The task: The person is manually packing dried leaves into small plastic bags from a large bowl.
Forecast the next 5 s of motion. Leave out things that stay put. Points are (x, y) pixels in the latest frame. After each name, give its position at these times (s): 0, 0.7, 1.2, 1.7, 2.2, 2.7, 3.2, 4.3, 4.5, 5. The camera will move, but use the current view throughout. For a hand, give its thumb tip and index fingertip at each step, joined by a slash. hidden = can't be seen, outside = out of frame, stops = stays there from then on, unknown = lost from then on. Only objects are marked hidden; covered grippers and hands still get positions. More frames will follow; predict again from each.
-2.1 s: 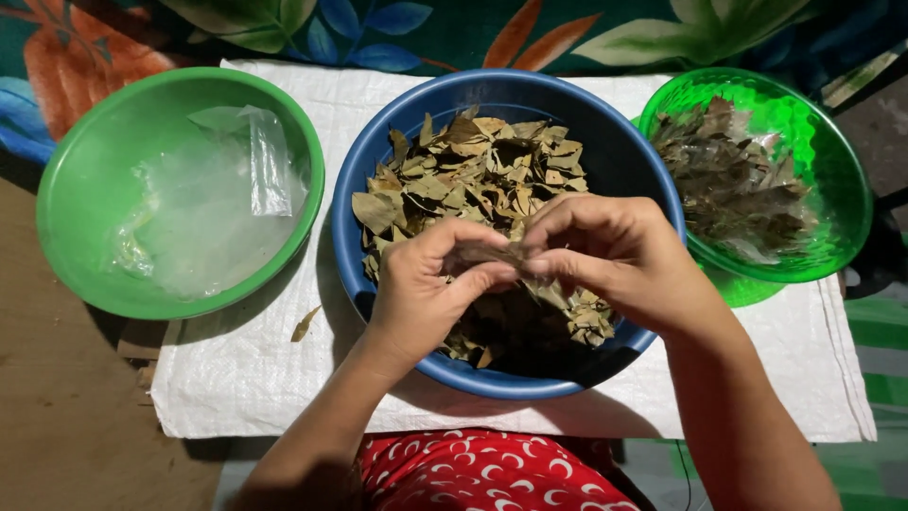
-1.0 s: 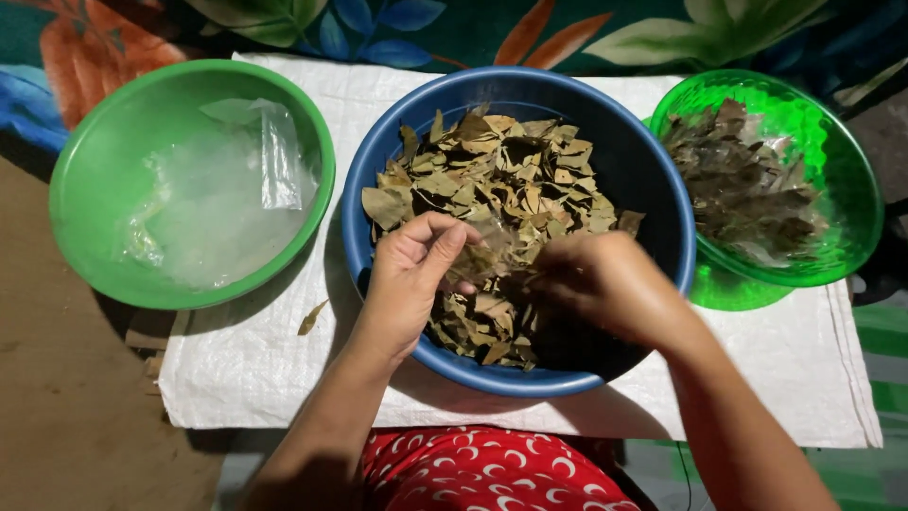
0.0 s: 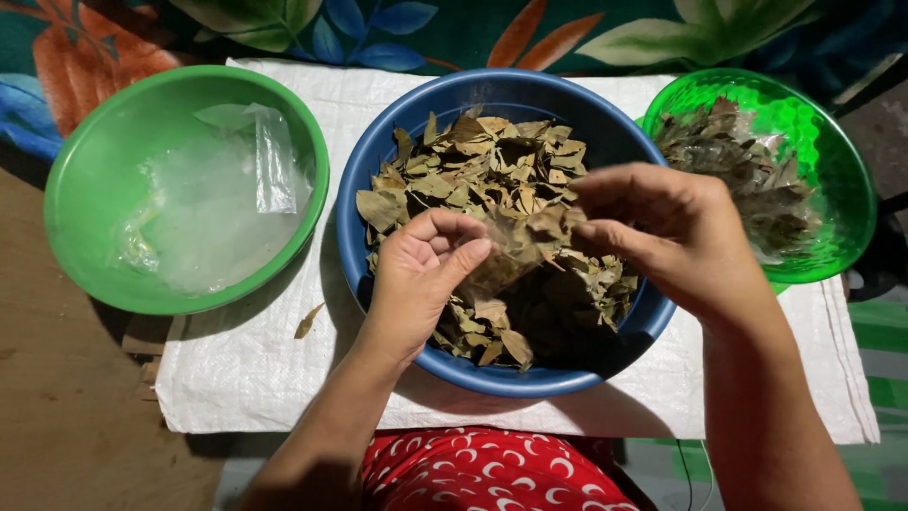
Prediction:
small clear plastic bag: (502, 253) (525, 268) (519, 264) (493, 220) (495, 227) (495, 233) (519, 242) (493, 229) (501, 232) (515, 261)
small bunch of dried leaves: (556, 223) (539, 228) (558, 229) (566, 187) (549, 213) (525, 229) (540, 238) (588, 225) (562, 225) (552, 244)
left hand: (490, 248)/(483, 231) (526, 269)/(527, 259) (505, 262)/(502, 248) (470, 211)/(481, 210) (481, 216)/(484, 209) (528, 253)/(486, 176) (534, 260)/(524, 213) (475, 227)/(475, 220) (479, 229)/(480, 221) (491, 248)/(502, 240)
right hand: (581, 232)/(573, 192) (538, 242)/(547, 233) (573, 230)/(582, 191) (588, 187)/(609, 168) (586, 212)/(583, 198) (533, 237)/(556, 207) (542, 235)/(575, 231) (613, 248)/(582, 218) (599, 246)/(577, 212) (586, 238)/(572, 235)

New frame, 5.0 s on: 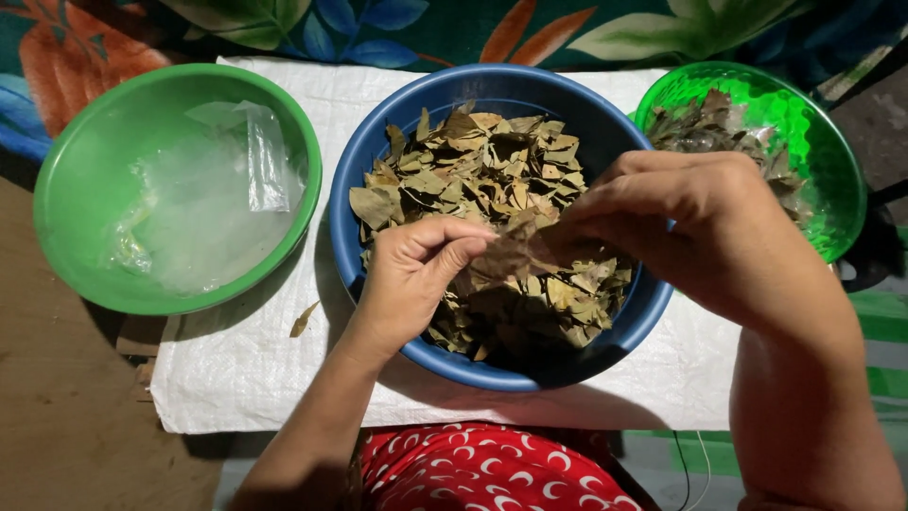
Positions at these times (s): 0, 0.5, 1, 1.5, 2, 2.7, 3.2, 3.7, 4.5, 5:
small clear plastic bag: (505, 255) (507, 242) (513, 258) (787, 250) (737, 222) (728, 201) stops
small clear plastic bag: hidden hidden hidden hidden hidden hidden hidden hidden (159, 153) (449, 186)
small bunch of dried leaves: (542, 238) (524, 228) hidden hidden hidden hidden hidden hidden hidden hidden
left hand: (482, 244)/(493, 235) (488, 241)/(492, 219) (516, 268)/(502, 234) (463, 308)/(459, 287) (471, 312)/(465, 298) (317, 244)/(316, 229) (216, 199)/(189, 162) (194, 179)/(154, 141) (143, 124)/(149, 131) (445, 214)/(462, 214)
right hand: (575, 231)/(562, 229) (547, 238)/(543, 211) (519, 288)/(521, 259) (836, 271)/(845, 263) (735, 266)/(722, 259) (534, 273)/(535, 272) (547, 254)/(540, 242) (566, 241)/(572, 202) (591, 245)/(562, 225) (533, 396)/(539, 353)

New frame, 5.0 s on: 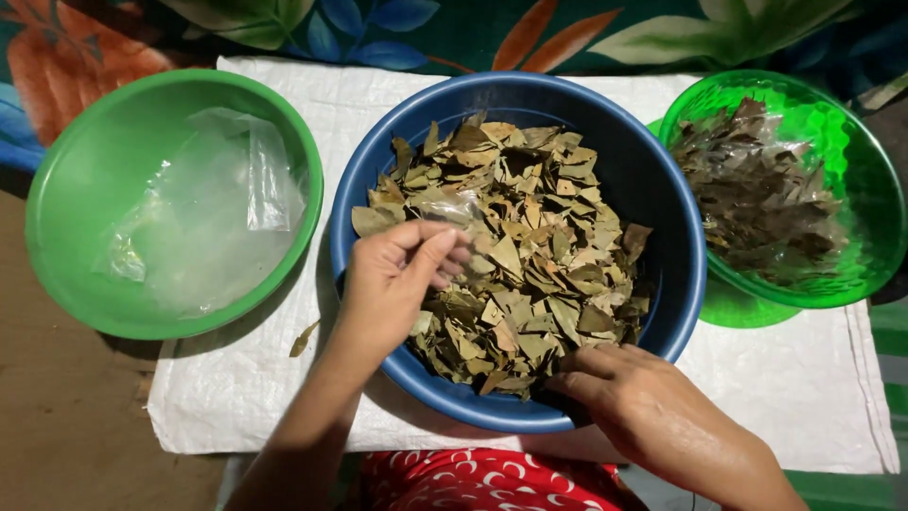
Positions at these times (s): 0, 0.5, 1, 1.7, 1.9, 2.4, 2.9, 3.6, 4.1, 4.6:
small clear plastic bag: (454, 213) (489, 290) (498, 279) (524, 299) (523, 301) (521, 305) (521, 337) (522, 337) (536, 343) (518, 326)
yellow-brown dried leaf: hidden (621, 399) (622, 242) (579, 259) (566, 264) (531, 278) (552, 248) (572, 274) (587, 293) (549, 272)
left hand: (449, 243)/(467, 244) (495, 278)/(491, 275) (499, 265)/(503, 253) (518, 290)/(522, 270) (526, 296)/(527, 271) (542, 321)/(542, 286) (553, 333)/(545, 280) (536, 306)/(544, 285) (566, 310)/(570, 296) (544, 303)/(545, 283)
right hand: (539, 440)/(546, 390) (592, 380)/(581, 367) (605, 259)/(612, 197) (556, 256)/(563, 249) (546, 265)/(541, 256) (512, 275)/(535, 275) (538, 253)/(542, 253) (529, 278)/(556, 287) (572, 267)/(530, 257) (568, 281)/(566, 280)

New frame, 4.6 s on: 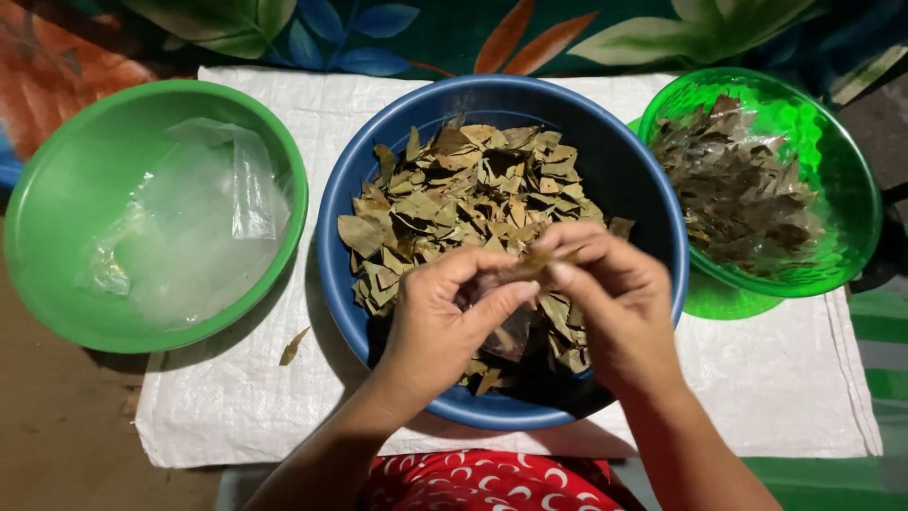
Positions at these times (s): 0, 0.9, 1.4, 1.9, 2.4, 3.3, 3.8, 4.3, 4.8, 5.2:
small clear plastic bag: (505, 318) (514, 185) (504, 205) (519, 211) (504, 265) (472, 268) (464, 261) (467, 272) (465, 272) (475, 292)
yellow-brown dried leaf: (533, 264) (569, 147) (536, 191) (545, 208) (484, 258) hidden hidden hidden hidden hidden
brown dried leaf: hidden hidden hidden hidden hidden (542, 216) (514, 244) (482, 255) (477, 266) hidden
left hand: (529, 294)/(530, 275) (505, 191)/(500, 154) (534, 216)/(516, 149) (524, 239)/(522, 181) (497, 260)/(501, 257) (451, 265)/(453, 236) (436, 256)/(434, 262) (466, 280)/(461, 275) (472, 284)/(478, 269) (484, 293)/(489, 290)
right hand: (552, 271)/(550, 271) (585, 144)/(610, 119) (562, 197)/(570, 183) (572, 222)/(608, 145) (552, 263)/(522, 248) (562, 231)/(528, 201) (529, 243)/(520, 227) (484, 257)/(506, 244) (510, 269)/(491, 251) (494, 285)/(501, 286)

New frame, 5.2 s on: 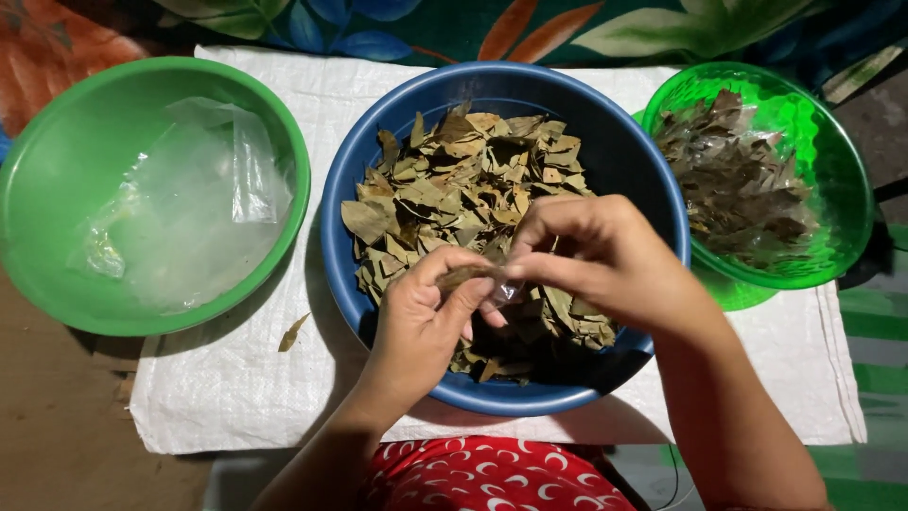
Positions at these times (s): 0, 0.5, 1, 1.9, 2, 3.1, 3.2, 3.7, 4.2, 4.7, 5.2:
small clear plastic bag: (482, 282) (452, 256) (462, 254) (464, 259) (462, 255) (491, 235) (494, 220) (496, 204) (495, 201) (506, 216) (519, 247)
dark green dried leaf: hidden hidden (586, 262) (518, 213) (512, 216) (555, 225) (584, 215) (605, 203) (588, 157) (554, 187) (542, 226)
left hand: (490, 283)/(495, 281) (445, 259)/(457, 255) (459, 271)/(451, 219) (466, 269)/(455, 235) (467, 261)/(454, 227) (475, 244)/(467, 203) (473, 228)/(460, 188) (494, 209)/(493, 164) (493, 209)/(485, 159) (503, 220)/(460, 135) (535, 259)/(508, 178)
right hand: (502, 275)/(510, 277) (547, 318)/(561, 289) (625, 265)/(608, 268) (542, 202)/(549, 193) (531, 204)/(543, 194) (575, 227)/(579, 199) (599, 208)/(614, 177) (612, 195)/(635, 159) (588, 164)/(632, 156) (562, 189)/(594, 187) (536, 232)/(557, 218)

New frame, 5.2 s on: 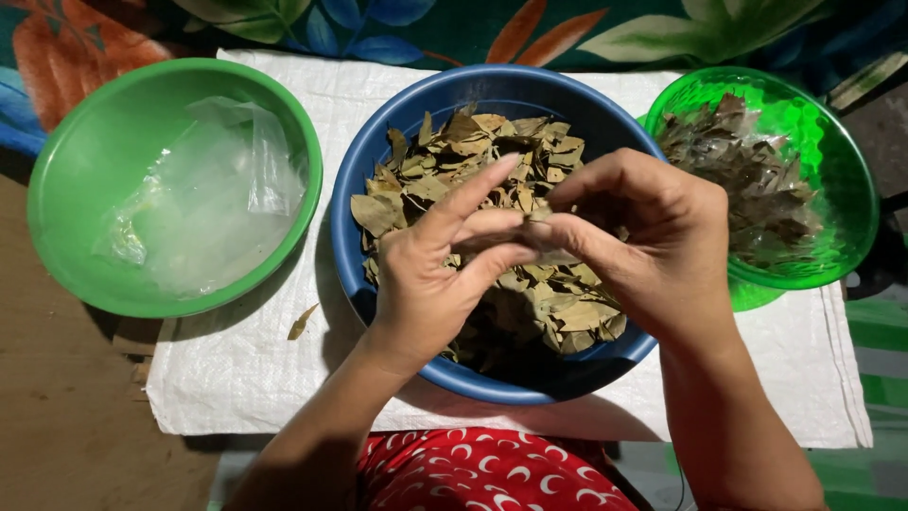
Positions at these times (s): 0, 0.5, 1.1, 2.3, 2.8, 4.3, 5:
small clear plastic bag: (516, 236) (504, 251) (506, 294) (520, 342) (527, 321) (477, 261) (474, 260)
dark green dried leaf: (539, 216) (570, 224) (551, 275) hidden hidden hidden hidden
left hand: (533, 249)/(506, 169) (484, 241)/(484, 252) (491, 283)/(502, 291) (523, 343)/(527, 335) (530, 343)/(521, 259) (466, 274)/(453, 226) (468, 271)/(466, 241)
right hand: (533, 222)/(553, 208) (580, 215)/(590, 187) (572, 267)/(563, 272) (549, 333)/(539, 309) (540, 322)/(562, 320) (529, 311)/(529, 291) (570, 281)/(569, 266)

